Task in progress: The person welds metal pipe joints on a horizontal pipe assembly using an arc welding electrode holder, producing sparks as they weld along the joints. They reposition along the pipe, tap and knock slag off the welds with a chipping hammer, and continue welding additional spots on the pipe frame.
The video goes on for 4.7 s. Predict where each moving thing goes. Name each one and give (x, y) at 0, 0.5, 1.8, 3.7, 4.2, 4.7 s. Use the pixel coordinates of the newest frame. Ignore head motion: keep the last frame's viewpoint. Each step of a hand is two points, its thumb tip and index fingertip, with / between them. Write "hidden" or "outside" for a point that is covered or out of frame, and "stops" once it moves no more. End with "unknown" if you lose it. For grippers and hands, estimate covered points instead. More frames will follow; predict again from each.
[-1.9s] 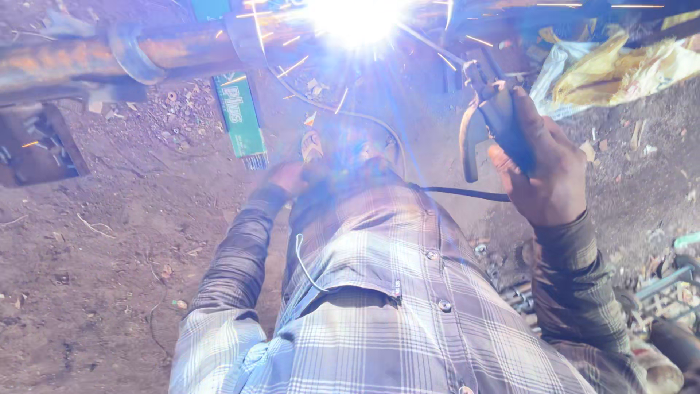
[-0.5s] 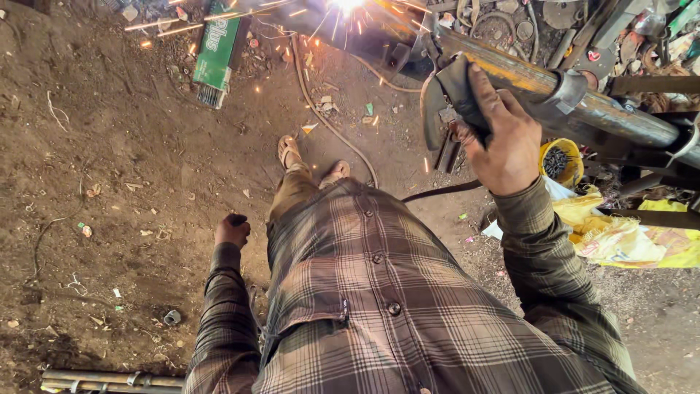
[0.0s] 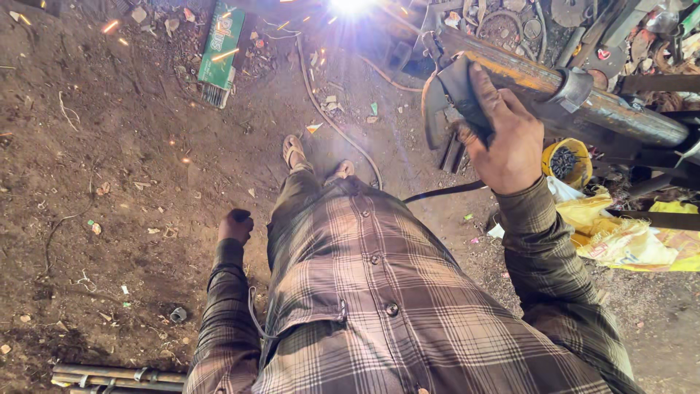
welding electrode holder with rod: (459, 93) (464, 90) (473, 89) (343, 223) (225, 181) (203, 151)
rusty steel pipe with collars: (487, 63) (487, 63) (487, 63) hidden outside outside
right hand: (456, 125)/(478, 63) (457, 124)/(482, 63) (464, 123)/(492, 62) (324, 225)/(359, 218) (197, 184)/(240, 175) (175, 156)/(218, 150)

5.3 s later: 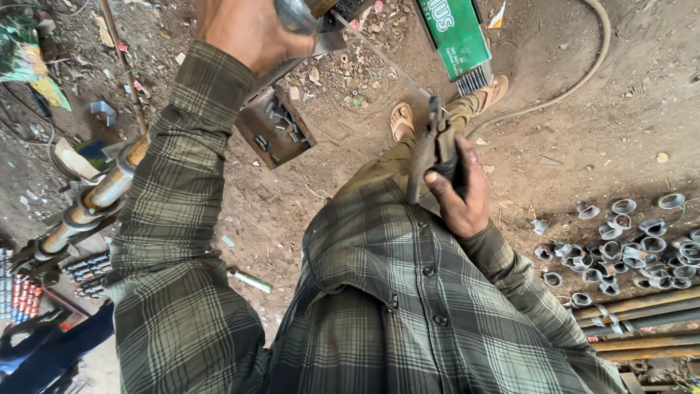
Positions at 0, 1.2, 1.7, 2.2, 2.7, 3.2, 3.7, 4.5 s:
welding electrode holder with rod: (441, 148) (430, 135) (584, 48) outside outside outside outside (510, 10)
rusty steel pipe with collars: (297, 13) outside outside outside outside outside outside (255, 18)
left hand: (313, 44)/(289, 6) (312, 21)/outside (335, 3)/outside (285, 45)/outside (269, 38)/outside (271, 45)/outside (261, 77)/(228, 27) (190, 121)/(161, 104)
right hand: (427, 178)/(453, 137) (416, 164)/(436, 122) (550, 97)/(600, 34) outside outside outside outside (494, 58)/outside

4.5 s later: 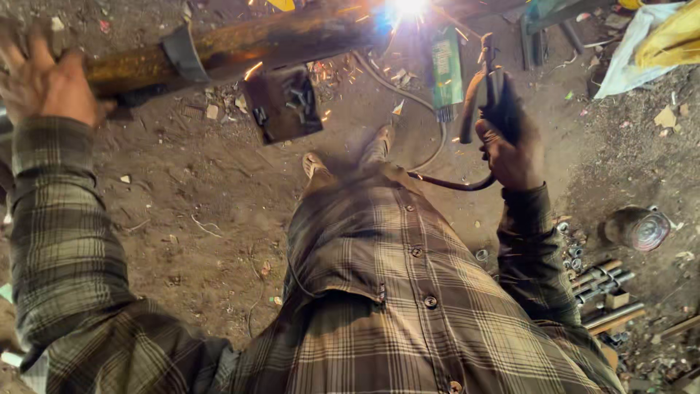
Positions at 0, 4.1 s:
welding electrode holder with rod: (494, 98) (477, 114)
rusty steel pipe with collars: (295, 35) (428, 45)
right hand: (480, 123)/(507, 76) (473, 142)/(494, 95)

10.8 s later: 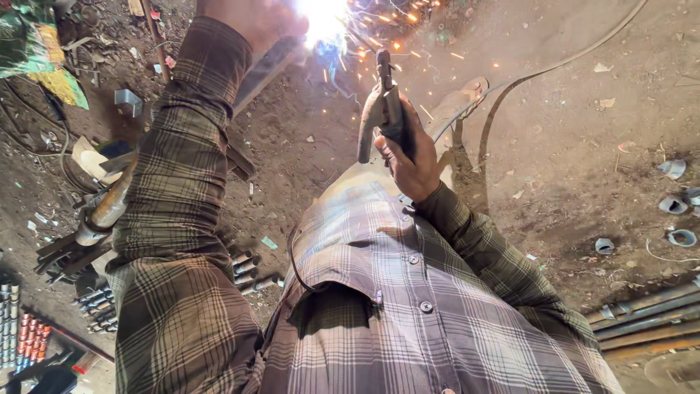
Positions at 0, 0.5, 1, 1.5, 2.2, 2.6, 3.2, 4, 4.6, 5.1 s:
welding electrode holder with rod: (388, 107) (398, 109) outside outside outside outside outside outside outside outside
rusty steel pipe with collars: hidden (257, 59) (292, 0) outside outside outside outside outside outside outside
right hand: (385, 139)/(400, 94) (395, 135)/(413, 94) outside outside outside outside (434, 18)/outside (433, 19)/outside outside outside

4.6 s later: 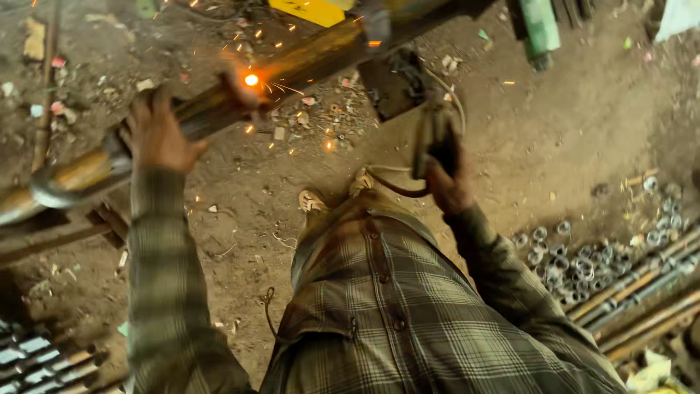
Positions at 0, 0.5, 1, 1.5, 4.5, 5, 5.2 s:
welding electrode holder with rod: (440, 137) (527, 155) (508, 140) (473, 132) (226, 247) (189, 197) (188, 192)
small metal pins: hidden hidden (390, 106) (237, 147) (118, 91) (76, 188) (71, 188)
left hand: (209, 141)/(174, 93) (398, 109)/(397, 91) (397, 113)/(395, 100) (257, 144)/(254, 138) (140, 105)/(143, 90) (91, 192)/(80, 165) (83, 193)/(68, 170)
right hand: (430, 162)/(451, 122) (517, 168)/(538, 142) (501, 153)/(522, 126) (460, 152)/(488, 127) (209, 275)/(244, 242) (172, 223)/(207, 188) (173, 220)/(207, 185)

